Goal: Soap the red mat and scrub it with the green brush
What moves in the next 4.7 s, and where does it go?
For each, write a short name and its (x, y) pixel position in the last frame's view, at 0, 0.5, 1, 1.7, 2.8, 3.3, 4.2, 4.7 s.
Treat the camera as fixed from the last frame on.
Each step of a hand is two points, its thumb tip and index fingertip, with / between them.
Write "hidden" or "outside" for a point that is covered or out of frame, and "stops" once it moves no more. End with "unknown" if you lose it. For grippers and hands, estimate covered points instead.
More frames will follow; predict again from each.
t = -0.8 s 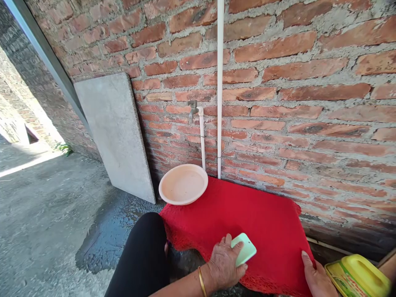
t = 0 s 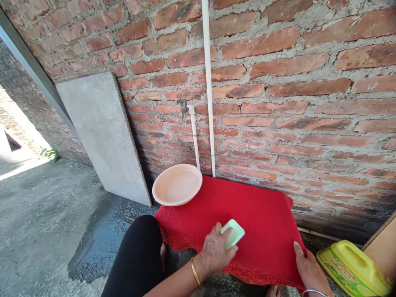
light green scrub brush: (232, 234) (224, 218) (206, 202) (211, 199) (245, 212) (211, 192) (238, 200) (215, 185)
left hand: (234, 249)/(229, 228) (227, 229)/(222, 214) (211, 207)/(206, 199) (215, 205)/(210, 197) (247, 223)/(239, 208) (218, 198)/(211, 191) (241, 208)/(235, 198) (222, 189)/(216, 185)

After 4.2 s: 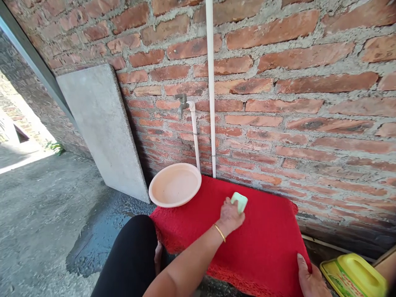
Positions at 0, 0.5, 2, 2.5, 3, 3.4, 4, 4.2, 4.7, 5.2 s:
light green scrub brush: (238, 204) (215, 186) (220, 195) (288, 247) (221, 205) (257, 233) (249, 238) (253, 245) (209, 222) (216, 234)
left hand: (241, 213)/(235, 201) (221, 192)/(215, 187) (226, 202)/(221, 196) (293, 262)/(284, 243) (227, 215)/(220, 205) (262, 250)/(255, 231) (253, 258)/(244, 235) (259, 267)/(252, 242) (212, 237)/(208, 222) (218, 252)/(215, 232)

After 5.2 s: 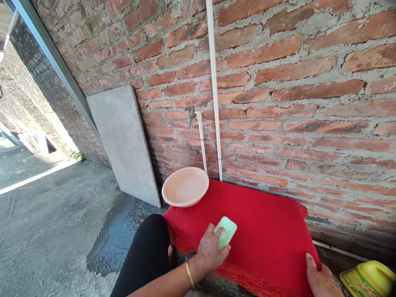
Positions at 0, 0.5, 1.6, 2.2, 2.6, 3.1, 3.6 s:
light green scrub brush: (225, 233) (231, 246) (275, 266) (276, 283) (225, 215) (253, 227) (269, 244)
left hand: (227, 249)/(223, 231) (234, 267)/(229, 242) (279, 290)/(271, 260) outside/(279, 284) (232, 225)/(226, 214) (258, 242)/(251, 227) (274, 261)/(265, 240)

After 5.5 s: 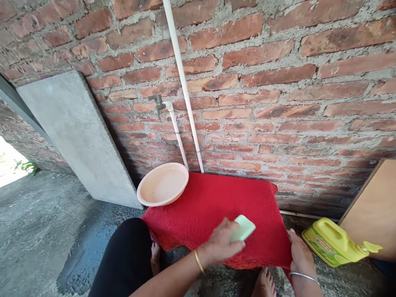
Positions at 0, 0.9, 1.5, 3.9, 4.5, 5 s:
light green scrub brush: (242, 229) (228, 188) (226, 215) (194, 213) (211, 195) (217, 196)
left hand: (242, 245)/(239, 228) (227, 198)/(228, 182) (219, 227)/(228, 215) (184, 225)/(195, 206) (206, 204)/(213, 191) (211, 206)/(218, 195)

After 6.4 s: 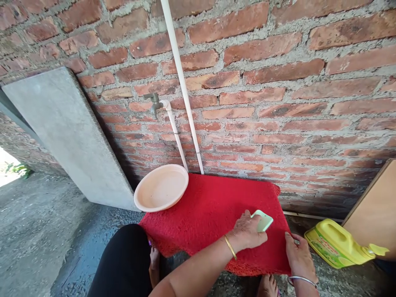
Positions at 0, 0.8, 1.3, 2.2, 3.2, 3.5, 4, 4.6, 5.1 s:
light green scrub brush: (260, 222) (254, 207) (195, 197) (209, 183) (228, 234) (222, 231) (218, 222) (197, 188) (192, 206)
left hand: (264, 232)/(258, 216) (257, 218)/(250, 204) (200, 202)/(195, 194) (216, 187)/(210, 182) (219, 247)/(230, 231) (193, 225)/(198, 213) (183, 221)/(187, 213) (185, 223)/(188, 211) (181, 223)/(186, 212)
right hand: (288, 230)/(290, 235) (289, 230)/(290, 236) (288, 230)/(290, 235) (288, 231)/(289, 235) (243, 226)/(243, 218) (225, 245)/(223, 232) (215, 228)/(220, 228) (190, 195)/(197, 194) (188, 210)/(195, 209)

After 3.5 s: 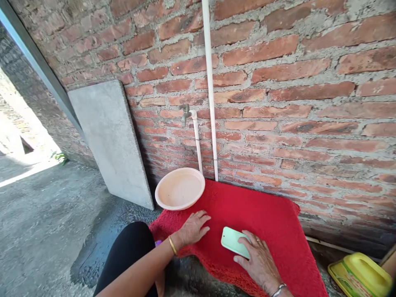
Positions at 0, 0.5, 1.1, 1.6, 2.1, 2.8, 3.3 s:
light green scrub brush: (236, 242) (232, 232) (212, 194) (206, 211) (252, 238) (233, 243) (228, 240)
left hand: (207, 230)/(211, 219) (196, 225)/(200, 217) (199, 227)/(202, 216) (195, 226)/(199, 217) (191, 224)/(198, 218) (187, 221)/(198, 215) (196, 225)/(200, 218)
right hand: (239, 257)/(237, 243) (229, 237)/(234, 239) (205, 200)/(211, 200) (202, 214)/(208, 214) (242, 233)/(253, 238) (226, 244)/(234, 245) (223, 247)/(227, 244)

